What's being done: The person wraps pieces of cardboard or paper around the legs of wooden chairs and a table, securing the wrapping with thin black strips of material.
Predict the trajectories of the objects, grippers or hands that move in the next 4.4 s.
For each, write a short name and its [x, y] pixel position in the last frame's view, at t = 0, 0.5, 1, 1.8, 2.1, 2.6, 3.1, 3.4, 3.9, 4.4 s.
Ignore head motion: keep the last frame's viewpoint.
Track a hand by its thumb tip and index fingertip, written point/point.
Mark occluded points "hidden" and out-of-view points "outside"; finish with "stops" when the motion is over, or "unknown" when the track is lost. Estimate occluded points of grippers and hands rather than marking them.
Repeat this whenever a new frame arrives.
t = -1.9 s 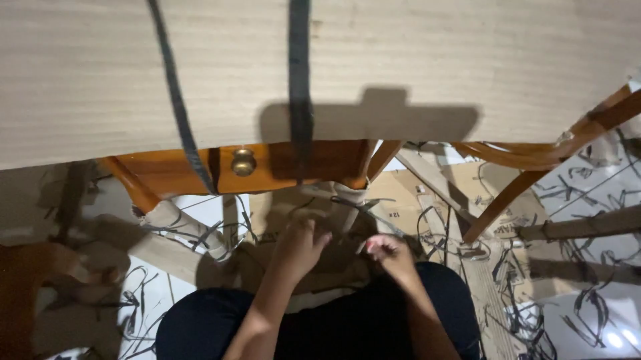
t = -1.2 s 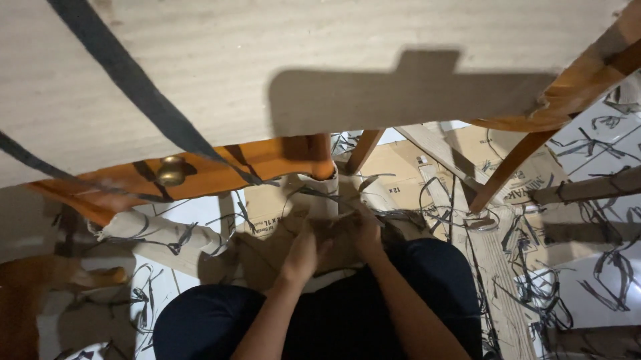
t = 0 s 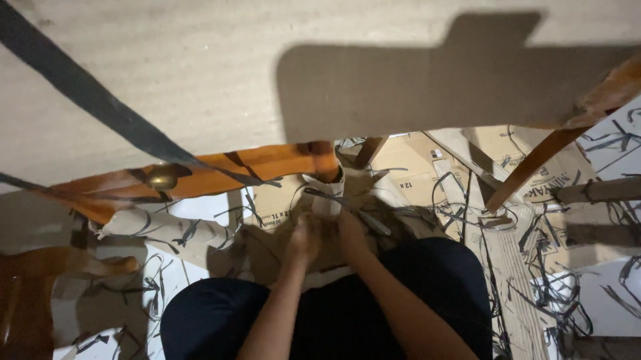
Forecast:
thin black tying strip: [327, 226] [346, 256] [351, 261] hidden hidden hidden [347, 272] [352, 273] [331, 244] [338, 219]
left hand: [315, 225]/[308, 220] [352, 259]/[335, 244] [356, 267]/[354, 274] [355, 279]/[345, 278] [347, 296]/[335, 293] [301, 255]/[308, 234] [325, 241]/[318, 256] [338, 256]/[344, 263] [297, 230]/[307, 231] [298, 224]/[302, 217]
right hand: [333, 220]/[331, 217] [350, 260]/[352, 255] [346, 232]/[351, 226] [334, 256]/[347, 256] [311, 253]/[308, 219] [317, 267]/[316, 268] [378, 217]/[371, 206] [398, 314]/[408, 292] [352, 249]/[352, 249] [435, 207]/[434, 200]

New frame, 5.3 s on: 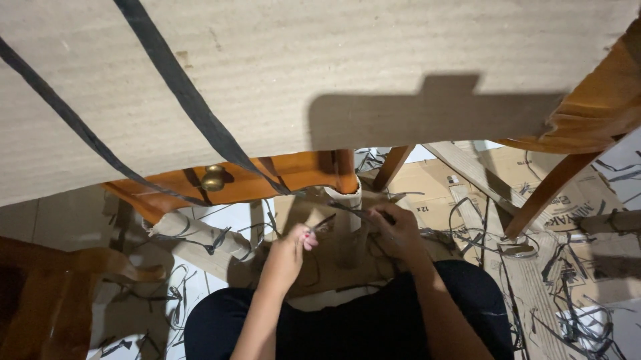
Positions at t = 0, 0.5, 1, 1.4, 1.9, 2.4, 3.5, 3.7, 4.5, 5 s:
thin black tying strip: [333, 218] [354, 233] [352, 230] [351, 232] [338, 224] [345, 234] [345, 234] [345, 233] [357, 226] [362, 226]
left hand: [306, 234]/[314, 237] [339, 241]/[352, 235] [342, 239]/[356, 234] [343, 236]/[346, 235] [335, 240]/[331, 226] [349, 244]/[349, 245] [337, 252]/[342, 238] [329, 247]/[339, 241] [340, 237]/[341, 249] [356, 236]/[357, 230]
right hand: [368, 210]/[370, 208] [365, 244]/[359, 240] [355, 253]/[351, 238] [359, 240]/[351, 234] [348, 240]/[344, 232] [351, 241]/[346, 236] [353, 244]/[348, 234] [353, 242]/[350, 234] [360, 215]/[366, 210] [370, 237]/[373, 233]

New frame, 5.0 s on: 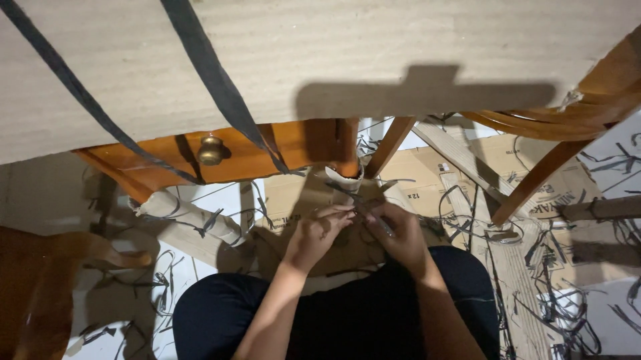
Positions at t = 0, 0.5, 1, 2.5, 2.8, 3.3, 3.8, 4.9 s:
thin black tying strip: [357, 210] [351, 215] [351, 212] [340, 207] stops
left hand: [351, 220]/[352, 214] [348, 219]/[349, 216] [347, 219]/[352, 221] [343, 219]/[333, 207] [334, 221]/[324, 205] [343, 215]/[314, 196] [344, 218]/[340, 216] [329, 222]/[330, 221]
right hand: [364, 221]/[367, 217] [347, 220]/[361, 201] [351, 215]/[353, 212] [352, 218]/[344, 212] [352, 215]/[343, 211] [347, 221]/[343, 218] [343, 220]/[340, 215] [361, 215]/[353, 212]

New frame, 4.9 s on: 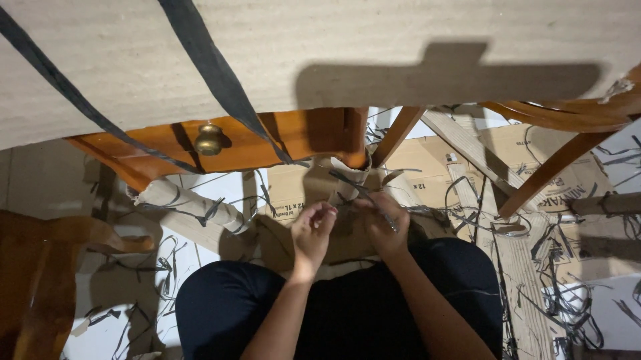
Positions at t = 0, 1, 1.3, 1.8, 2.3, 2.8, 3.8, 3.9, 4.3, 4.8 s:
thin black tying strip: hidden hidden hidden hidden [377, 205] [392, 203] [396, 192] [394, 182] [399, 187] [365, 193]
left hand: [332, 212]/[333, 212] [336, 208]/[336, 210] [340, 252]/[342, 239] [344, 260]/[343, 251] [323, 254]/[333, 238] [365, 249]/[368, 228] [358, 245]/[362, 238] [360, 242]/[366, 231] [359, 238]/[362, 227] [345, 221]/[330, 203]
right hand: [365, 207]/[358, 204] [362, 206]/[360, 200] [383, 216]/[381, 211] [360, 229]/[363, 227] [383, 211]/[388, 202] [404, 208]/[401, 206] [399, 196]/[397, 190] [403, 197]/[404, 183] [403, 194]/[400, 190] [377, 196]/[380, 191]

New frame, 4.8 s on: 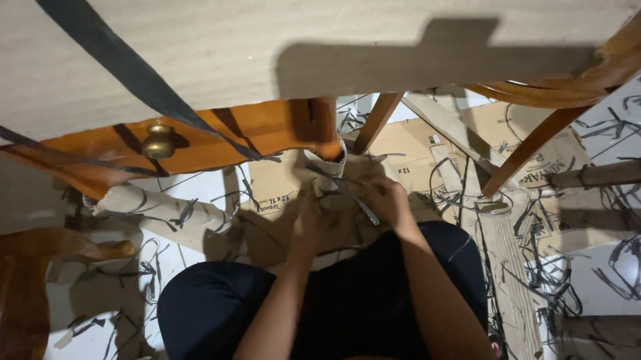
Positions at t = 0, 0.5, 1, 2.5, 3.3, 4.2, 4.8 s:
thin black tying strip: [353, 183] [351, 193] [327, 201] [309, 213] [325, 206] [333, 211] [336, 212]
left hand: [334, 213]/[317, 196] [334, 204]/[322, 204] [319, 191]/[325, 202] [293, 229]/[298, 229] [325, 223]/[330, 218] [331, 211]/[332, 221] [320, 214]/[332, 211]
right hand: [364, 185]/[367, 179] [372, 188]/[368, 177] [337, 198]/[333, 203] [318, 199]/[328, 214] [331, 203]/[328, 204] [343, 216]/[341, 214] [345, 211]/[346, 214]

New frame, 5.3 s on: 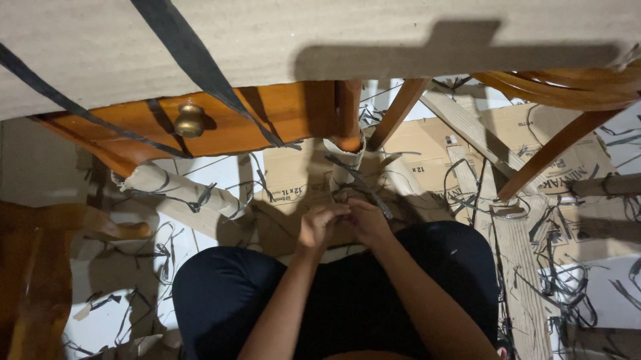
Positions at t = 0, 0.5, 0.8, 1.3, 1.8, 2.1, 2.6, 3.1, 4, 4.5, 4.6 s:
thin black tying strip: [346, 205] [342, 205] [347, 205] [338, 203] [336, 196] [341, 196] [342, 200] [345, 203] [344, 198] stops
left hand: [338, 206]/[349, 212] [341, 211]/[346, 218] [334, 212]/[345, 213] [328, 204]/[333, 201] [319, 204]/[319, 196] [326, 199]/[329, 196] [335, 202]/[335, 198] [338, 202]/[336, 199] stops
right hand: [346, 219]/[346, 211] [346, 204]/[350, 194] [351, 205]/[352, 200] [359, 199]/[357, 202] [363, 182]/[370, 181] [361, 189]/[368, 186] [347, 197]/[348, 191] [349, 212]/[347, 207] [348, 199]/[354, 193] stops

